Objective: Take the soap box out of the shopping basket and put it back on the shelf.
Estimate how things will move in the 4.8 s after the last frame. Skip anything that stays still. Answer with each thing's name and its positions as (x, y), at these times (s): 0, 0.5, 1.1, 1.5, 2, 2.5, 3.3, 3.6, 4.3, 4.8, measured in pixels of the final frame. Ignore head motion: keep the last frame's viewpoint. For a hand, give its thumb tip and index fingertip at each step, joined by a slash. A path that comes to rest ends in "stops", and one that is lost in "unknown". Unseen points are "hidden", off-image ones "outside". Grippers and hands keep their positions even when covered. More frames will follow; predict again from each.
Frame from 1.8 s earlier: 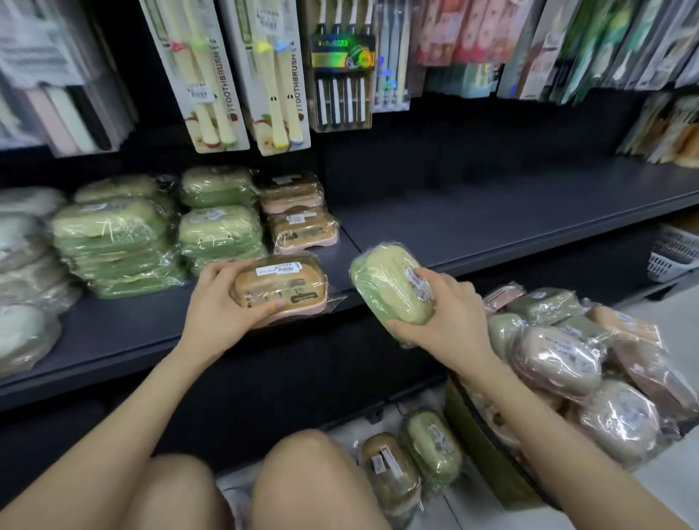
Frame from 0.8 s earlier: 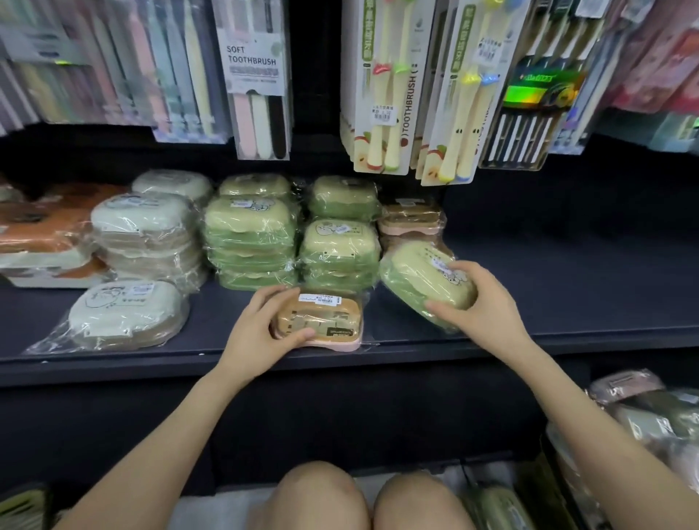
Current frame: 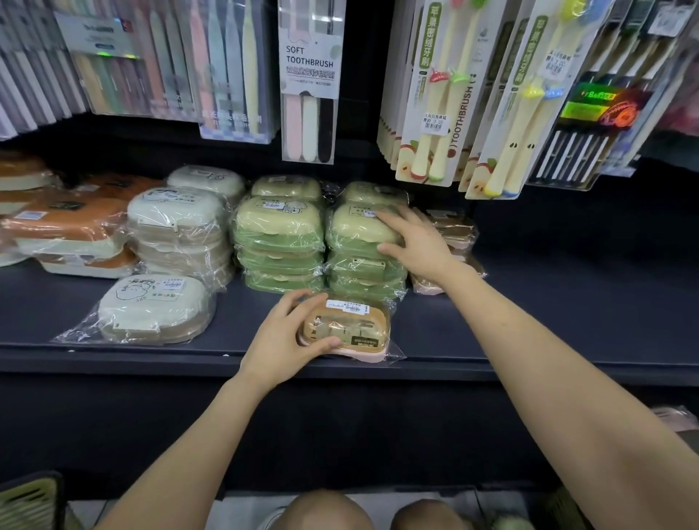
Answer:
brown and pink soap box: (346, 329) (343, 325) (436, 344) (496, 290) (444, 248) (451, 247) stops
brown and pink soap box: outside outside outside outside outside outside outside outside outside (530, 417)
light green oval soap box: outside outside outside outside outside outside outside outside outside (595, 419)
left hand: (339, 338)/(327, 292) (338, 337)/(326, 291) (406, 355)/(410, 308) (409, 335)/(398, 309) (415, 339)/(399, 312) (406, 333)/(394, 313) outside/(435, 503) outside/(437, 510) outside/(448, 504) (527, 411)/(484, 364)
right hand: (378, 246)/(379, 208) (349, 347)/(353, 299) (453, 360)/(451, 321) (515, 309)/(516, 276) (469, 259)/(464, 231) (548, 369)/(551, 348) outside outside outside (592, 459)/(623, 424)

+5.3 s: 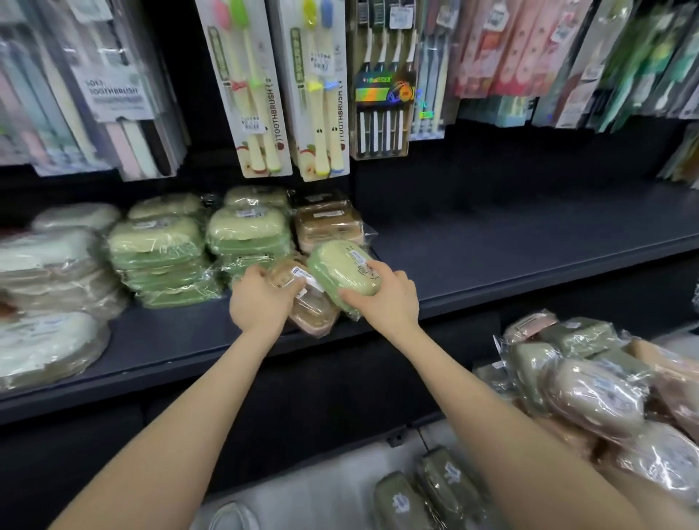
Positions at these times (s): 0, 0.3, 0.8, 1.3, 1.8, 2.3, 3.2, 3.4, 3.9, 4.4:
brown and pink soap box: (306, 295) (317, 310) (315, 314) (213, 324) (87, 304) (103, 308) (360, 284) (357, 282) (348, 280) (338, 276)
light green oval soap box: (344, 272) (376, 274) (381, 279) (313, 270) (198, 325) (179, 321) stops
left hand: (304, 274)/(265, 271) (333, 307)/(313, 269) (328, 330)/(314, 290) (234, 335)/(210, 299) (115, 314)/(66, 279) (124, 314)/(94, 274) (314, 308)/(305, 306) (314, 301)/(302, 290) (301, 302)/(293, 288) (301, 303)/(291, 289)
right hand: (340, 287)/(368, 258) (372, 286)/(400, 260) (379, 293)/(404, 264) (315, 291)/(333, 250) (211, 342)/(203, 298) (156, 316)/(178, 256) (375, 271)/(382, 248) (356, 289)/(362, 254) (350, 291)/(357, 257) (377, 291)/(398, 263)

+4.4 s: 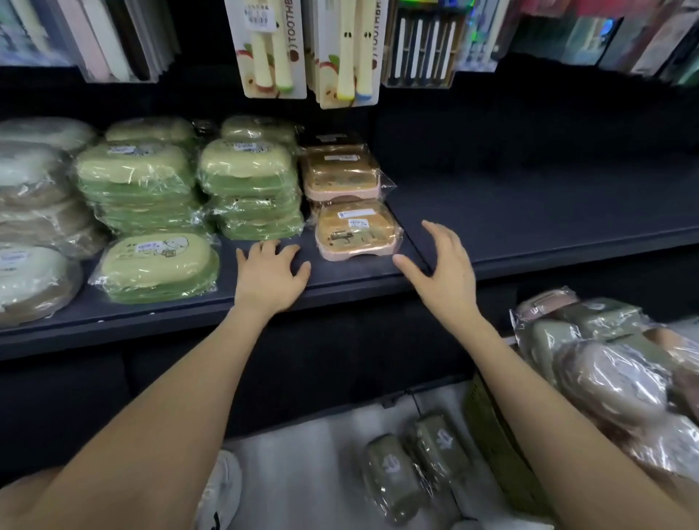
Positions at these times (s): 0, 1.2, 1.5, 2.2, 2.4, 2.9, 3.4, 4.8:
gray-green rectangular soap box: (391, 472) (391, 475) (385, 469) (414, 355) (439, 290) (458, 222) (461, 212) (426, 208)
gray-green rectangular soap box: (440, 444) (436, 443) (439, 436) (520, 305) (517, 252) (524, 225) (531, 221) (431, 179)
left hand: (305, 260)/(294, 243) (406, 461)/(374, 452) (395, 462)/(370, 446) (428, 350)/(394, 300) (456, 281)/(418, 233) (477, 215)/(455, 183) (476, 204)/(448, 186) (385, 223)/(373, 216)
right hand: (395, 254)/(422, 223) (429, 469)/(454, 439) (433, 460)/(456, 434) (505, 333)/(533, 287) (513, 273)/(533, 229) (524, 243)/(527, 210) (527, 237)/(541, 204) (433, 202)/(455, 162)

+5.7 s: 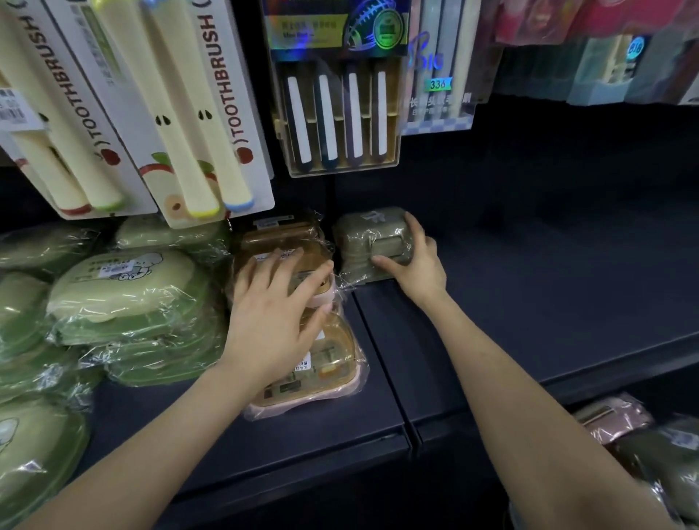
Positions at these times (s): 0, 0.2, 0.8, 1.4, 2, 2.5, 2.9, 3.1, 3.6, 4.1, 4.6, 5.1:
brown and pink soap box: hidden hidden hidden outside outside outside outside outside (353, 465) (287, 333) (301, 328) (301, 328)
gray-green rectangular soap box: outside outside outside outside outside outside outside outside outside (100, 491) outside (461, 361)
left hand: (322, 299)/(321, 265) (322, 299)/(321, 266) (328, 298)/(321, 264) outside outside outside outside outside outside/(174, 462) outside/(102, 378) outside/(168, 383) (346, 398)/(325, 312)
right hand: (373, 253)/(408, 212) (368, 248)/(402, 208) (479, 312)/(511, 275) outside outside outside outside outside (362, 504)/(393, 362) (307, 348)/(291, 301) (207, 505)/(239, 391) (506, 363)/(516, 306)

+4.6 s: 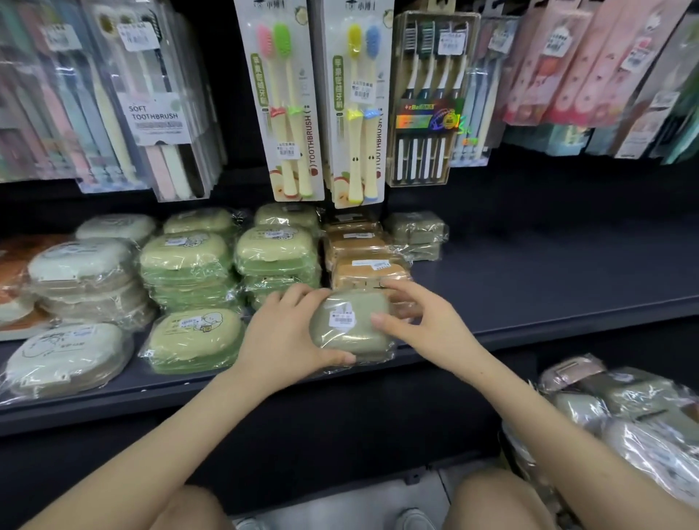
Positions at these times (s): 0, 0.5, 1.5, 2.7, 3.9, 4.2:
gray-green rectangular soap box: (353, 326) (478, 289) (429, 262) (448, 269) stops
gray-green rectangular soap box: hidden hidden hidden (573, 416) (489, 311) (483, 311)
pale pink oval soap box: hidden hidden hidden (628, 460) (559, 292) (545, 286)
left hand: (361, 357)/(333, 281) (422, 289)/(402, 260) (402, 277)/(388, 262) (579, 415)/(542, 379) (493, 291)/(471, 252) (487, 285)/(473, 266)
right hand: (369, 318)/(374, 282) (500, 292)/(508, 266) (429, 268)/(442, 251) (626, 503)/(642, 421) (539, 295)/(577, 266) (530, 288)/(559, 266)

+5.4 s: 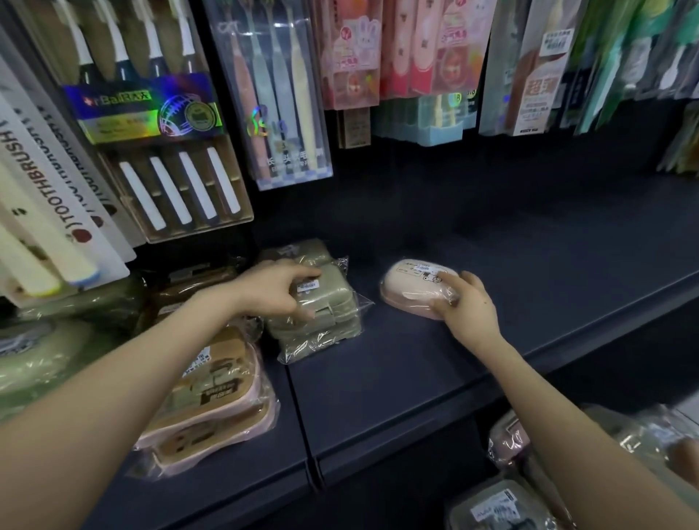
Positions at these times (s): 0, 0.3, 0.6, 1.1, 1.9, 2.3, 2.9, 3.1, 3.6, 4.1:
pale pink oval soap box: (418, 287) (409, 273) (400, 268) (378, 262) stops
white soap box with clear gray lid: (497, 508) (497, 508) (497, 508) (497, 508) (497, 508) (505, 518) (497, 523) (496, 516) (440, 387) (320, 290)
gray-green rectangular soap box: (598, 452) (598, 452) (598, 452) (598, 452) (598, 452) (577, 447) (562, 449) (573, 448) (587, 373) (437, 328)
left hand: (315, 314)/(321, 268) (331, 306)/(326, 263) (345, 297)/(320, 251) (339, 297)/(313, 259) (545, 496)/(526, 451) outside/(487, 468) outside/(479, 472) outside/(482, 462) (466, 473)/(430, 337) (315, 314)/(288, 258)
right hand: (434, 302)/(439, 273) (440, 280)/(438, 258) (409, 270)/(424, 256) (388, 264)/(404, 240) outside (559, 477)/(602, 396) (536, 474)/(580, 427) (549, 458)/(595, 412) (572, 385)/(628, 354) (408, 341)/(453, 308)

